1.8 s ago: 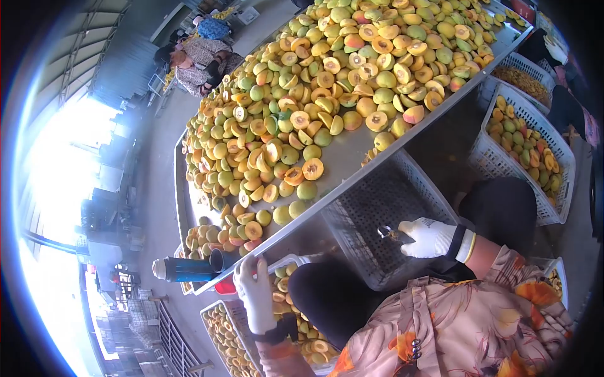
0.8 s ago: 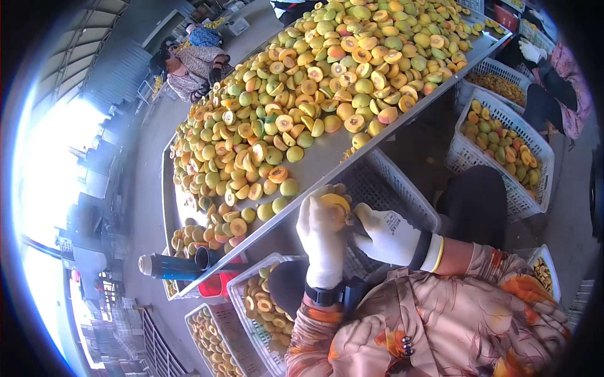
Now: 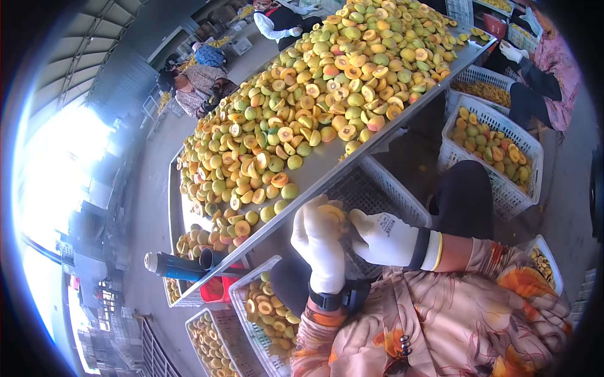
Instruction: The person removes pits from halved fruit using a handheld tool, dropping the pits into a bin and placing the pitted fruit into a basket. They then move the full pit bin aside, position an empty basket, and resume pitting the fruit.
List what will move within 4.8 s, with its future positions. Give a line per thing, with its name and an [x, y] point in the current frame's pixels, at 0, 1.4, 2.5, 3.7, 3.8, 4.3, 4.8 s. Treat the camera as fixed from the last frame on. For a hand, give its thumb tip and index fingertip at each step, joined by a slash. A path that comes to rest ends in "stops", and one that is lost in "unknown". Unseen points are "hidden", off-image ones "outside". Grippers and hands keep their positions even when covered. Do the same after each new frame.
metal pitting tool: [347, 226] [361, 214] [342, 221] [346, 223] [345, 222] [344, 216] [348, 220]
orange peach half: [279, 179] [280, 175] [321, 206] [324, 207] [322, 205] [328, 205] [329, 203]
left hand: [305, 206]/[322, 198] [276, 175]/[264, 178] [301, 203]/[312, 192] [301, 200]/[316, 189] [300, 200]/[312, 186] [304, 201]/[318, 187] [310, 194]/[322, 187]
right hand: [355, 242]/[353, 227] [373, 223]/[376, 215] [342, 232]/[344, 218] [347, 240]/[332, 222] [347, 236]/[334, 215] [350, 227]/[343, 207] [350, 232]/[340, 217]

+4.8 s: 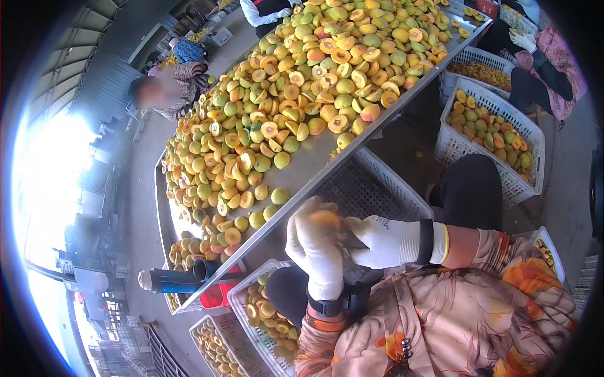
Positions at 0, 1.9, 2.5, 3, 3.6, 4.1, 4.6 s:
metal pitting tool: [346, 237] hidden hidden hidden [354, 252] [353, 230] [349, 233]
orange peach half: [324, 221] hidden hidden [416, 188] [345, 235] [255, 279] hidden

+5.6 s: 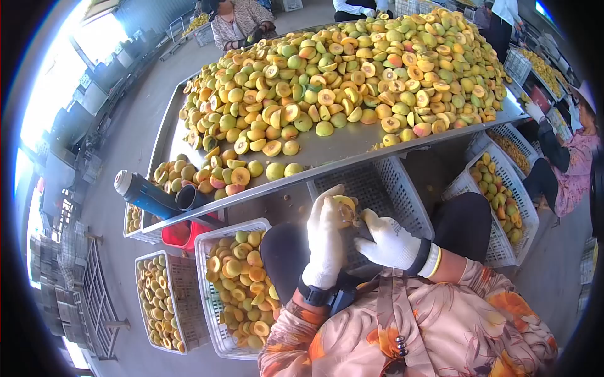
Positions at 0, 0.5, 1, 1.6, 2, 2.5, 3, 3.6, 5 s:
metal pitting tool: [359, 224] [362, 236] [375, 243] [376, 228] [373, 220] [390, 214] [373, 206] [372, 194] [392, 229]
green peach half: [343, 209] [353, 222] [375, 220] [378, 200] [382, 191] [357, 189] hidden hidden hidden
yellow peach half: [272, 148] [272, 148] [272, 148] [272, 148] [272, 148] [272, 148] [272, 148] [283, 144] [359, 198]
left hand: [324, 198]/[341, 190] [334, 209]/[344, 202] [352, 200]/[365, 203] [351, 181]/[365, 187] [352, 171]/[370, 184] [325, 172]/[352, 180] [263, 172]/[249, 167] [287, 143]/[282, 143] [341, 176]/[361, 181]
right hand: [356, 242]/[360, 224] [363, 251]/[370, 238] [379, 259]/[369, 247] [377, 243]/[367, 234] [379, 243]/[365, 231] [405, 246]/[404, 247] [375, 223]/[379, 217] [373, 210]/[377, 203] [404, 261]/[405, 259]

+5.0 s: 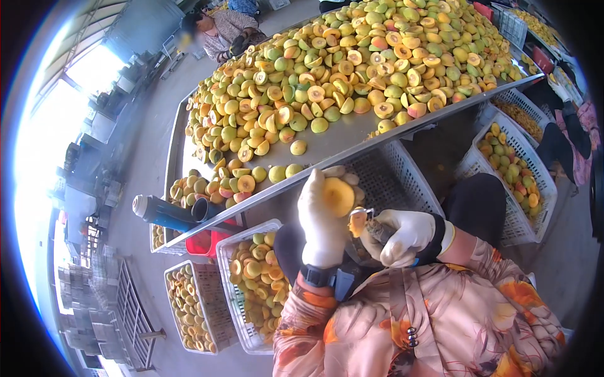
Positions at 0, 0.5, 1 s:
metal pitting tool: [372, 224] [374, 208] [366, 184]
left hand: [314, 178]/[337, 180] [269, 186]/[257, 174] [272, 159]/[280, 148]
right hand: [386, 257]/[389, 254] [384, 219]/[389, 210] [368, 203]/[372, 191]

